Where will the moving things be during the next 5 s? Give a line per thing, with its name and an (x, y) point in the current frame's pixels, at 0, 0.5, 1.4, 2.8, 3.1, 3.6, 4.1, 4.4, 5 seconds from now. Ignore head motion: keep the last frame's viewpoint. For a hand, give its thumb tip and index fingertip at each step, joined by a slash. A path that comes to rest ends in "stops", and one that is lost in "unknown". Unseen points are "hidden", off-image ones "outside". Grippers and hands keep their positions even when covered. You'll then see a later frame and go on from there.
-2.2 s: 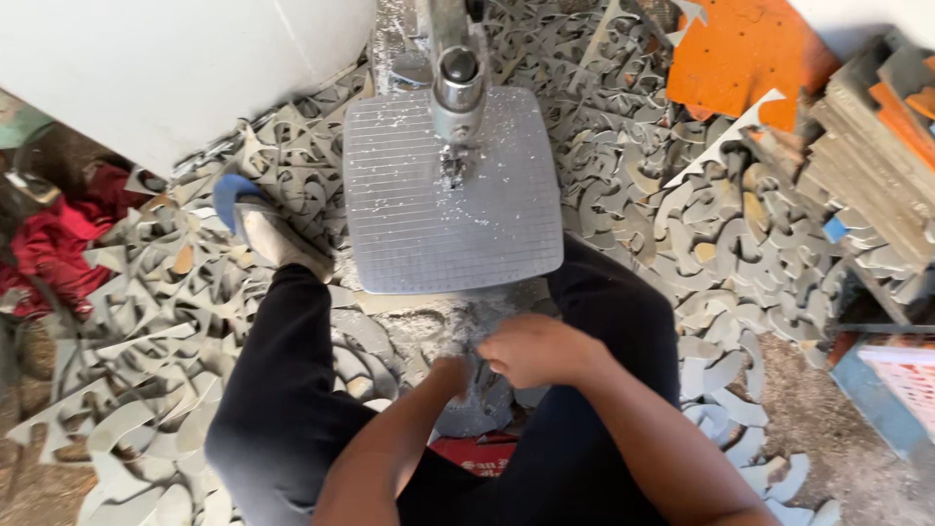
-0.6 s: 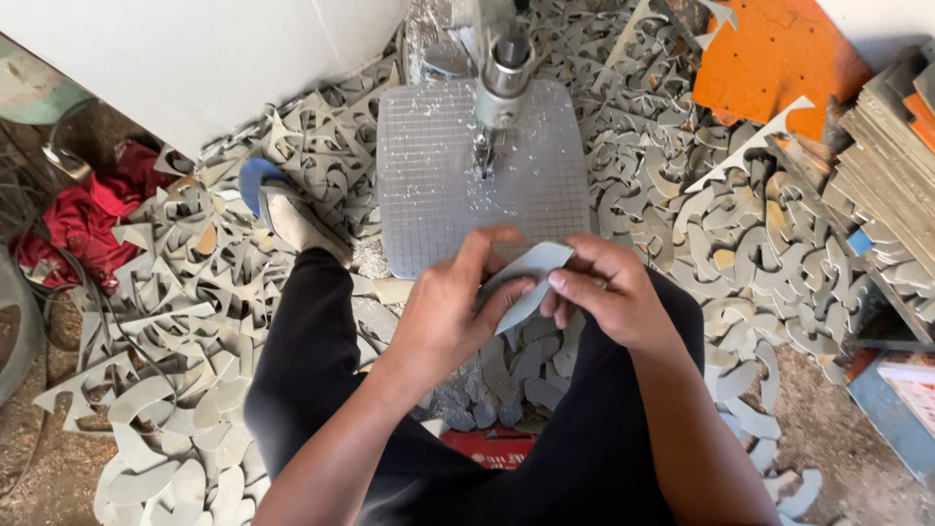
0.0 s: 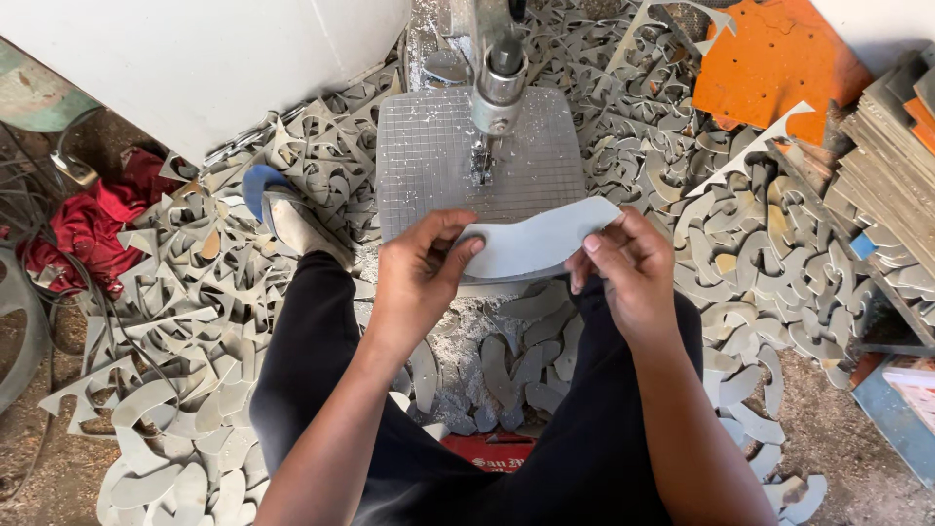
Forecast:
curved grey sheet piece: (529, 244) (512, 243) (507, 215) (501, 214) (500, 210) (497, 205) (495, 203) (493, 201) (491, 195)
left hand: (480, 243)/(477, 218) (487, 265)/(467, 223) (485, 237)/(466, 200) (498, 236)/(460, 182) (500, 232)/(459, 175) (504, 228)/(455, 166) (497, 221)/(456, 153) (492, 220)/(459, 149) (485, 211)/(464, 139)
right hand: (587, 238)/(587, 217) (550, 261)/(558, 223) (541, 245)/(543, 207) (521, 248)/(535, 225) (517, 246)/(533, 223) (511, 243)/(530, 222) (503, 238)/(525, 221) (497, 238)/(523, 223) (486, 232)/(516, 217)

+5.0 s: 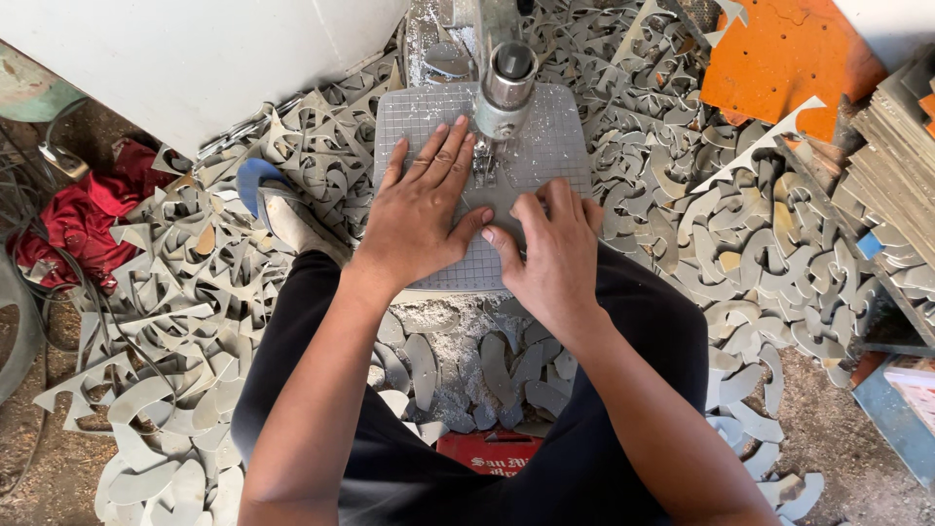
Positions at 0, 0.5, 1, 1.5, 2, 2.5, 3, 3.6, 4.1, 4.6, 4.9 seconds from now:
curved grey sheet piece: (492, 196) (493, 194) (491, 191) (492, 198) (488, 199) (488, 198) (479, 202) (479, 200) (480, 197) (473, 182) (473, 178)
left hand: (486, 212)/(464, 136) (485, 203)/(462, 130) (485, 198)/(456, 132) (480, 191)/(455, 127) (492, 224)/(458, 153) (488, 214)/(463, 145) (473, 204)/(456, 161) (495, 240)/(456, 165) (492, 234)/(457, 160) (468, 219)/(448, 163) (461, 213)/(447, 165)
right hand: (487, 233)/(518, 219) (484, 229)/(517, 216) (478, 222)/(511, 209) (506, 254)/(536, 236) (487, 243)/(515, 239) (479, 242)/(510, 237) (475, 255)/(487, 229) (523, 208)/(519, 161) (527, 206)/(521, 159) (528, 208)/(521, 167) (528, 212)/(521, 171)

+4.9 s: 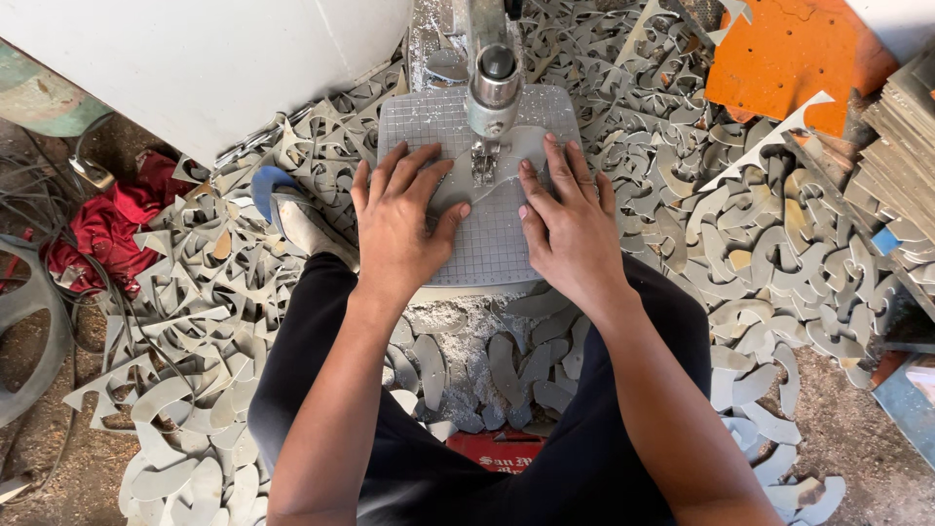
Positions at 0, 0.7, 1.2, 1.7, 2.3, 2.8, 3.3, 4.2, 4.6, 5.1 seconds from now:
curved grey sheet piece: (475, 178) (478, 165) (475, 160) (467, 147) (375, 121) (496, 288) hidden hidden hidden hidden
curved grey sheet piece: (431, 371) (431, 371) (431, 371) (431, 371) (431, 371) (431, 371) (431, 371) (496, 372) (521, 260) (513, 240)
left hand: (464, 213)/(449, 166) (456, 197)/(442, 161) (454, 185)/(437, 149) (453, 163)/(439, 129) (373, 163)/(354, 166) (460, 305)/(453, 295) (507, 389)/(486, 379) (502, 372)/(498, 360) (492, 260)/(492, 230) (457, 242)/(452, 209)
right hand: (529, 211)/(522, 171) (527, 222)/(520, 185) (525, 223)/(516, 189) (517, 219)/(516, 179) (580, 178)/(608, 139) (548, 278)/(537, 246) (736, 290)/(706, 264) (522, 348)/(533, 343) (562, 246)/(557, 237) (580, 255)/(572, 219)

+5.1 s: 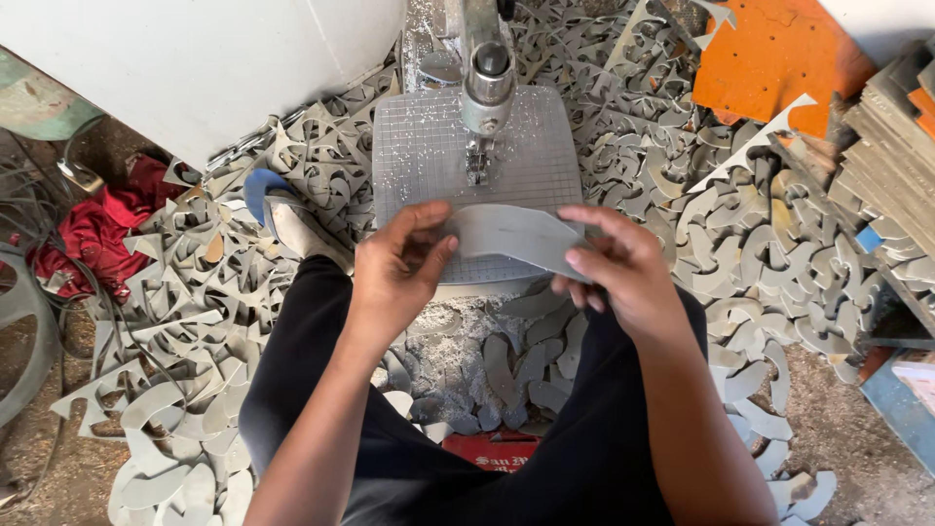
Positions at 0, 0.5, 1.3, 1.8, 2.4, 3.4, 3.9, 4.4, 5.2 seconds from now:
curved grey sheet piece: (508, 235) (544, 236) (491, 207) (488, 197) (488, 194) (485, 189) stops
left hand: (452, 240)/(446, 208) (508, 289)/(501, 250) (452, 238)/(453, 206) (448, 226)/(453, 199) (447, 224)/(454, 197) (440, 211)/(449, 184) (436, 193)/(434, 174) (442, 197)/(426, 174) (499, 212)/(425, 142)
right hand: (574, 252)/(565, 217) (490, 328)/(482, 287) (517, 225)/(527, 199) (512, 214)/(525, 191) (516, 215)/(524, 191) (505, 214)/(526, 190) (526, 218)/(524, 195) (524, 215)/(524, 194) (508, 227)/(528, 180)

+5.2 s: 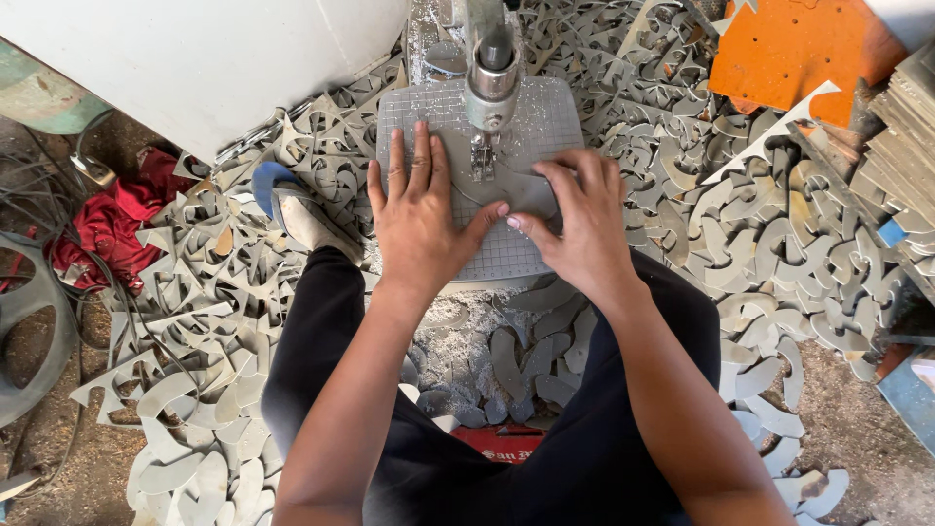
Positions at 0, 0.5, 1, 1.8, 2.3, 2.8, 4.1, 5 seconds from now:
left hand: (506, 207)/(431, 136) (496, 216)/(442, 125) (488, 208)/(459, 120) (474, 187)/(475, 133) (464, 172)/(475, 131) (474, 190)/(471, 136) (473, 212)/(458, 156) (470, 205)/(465, 158)
right hand: (515, 222)/(536, 175) (522, 234)/(541, 194) (505, 238)/(537, 208) (479, 234)/(516, 205) (467, 228)/(501, 196) (462, 226)/(499, 193) (517, 204)/(511, 164) (515, 202)/(512, 163)

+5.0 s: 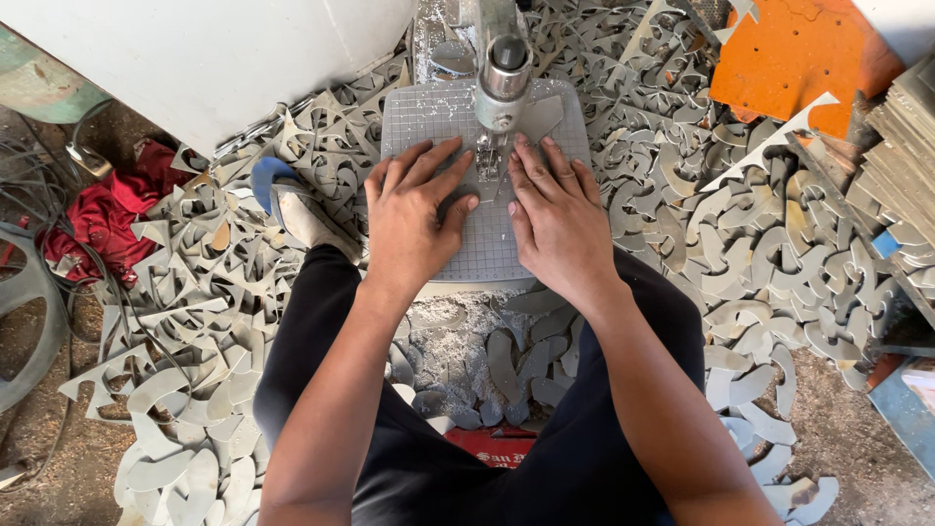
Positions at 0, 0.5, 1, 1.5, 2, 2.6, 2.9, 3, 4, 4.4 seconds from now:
curved grey sheet piece: (484, 168) (483, 158) (482, 150) (483, 143) (484, 135) (401, 139) (427, 197) (433, 202) hidden hidden
left hand: (473, 205)/(469, 158) (472, 196)/(468, 151) (473, 189)/(469, 147) (471, 179)/(469, 142) (468, 173)/(472, 138) (448, 201)/(413, 164) (482, 274)/(458, 248) (479, 279)/(463, 258) (518, 359)/(525, 342) (510, 354)/(529, 327)
right hand: (518, 203)/(516, 164) (519, 200)/(518, 162) (516, 199)/(518, 160) (516, 197)/(522, 154) (517, 194)/(521, 148) (569, 191)/(577, 175) (546, 241)/(549, 195) (527, 272)/(524, 221) (516, 356)/(532, 340) (511, 364)/(521, 344)

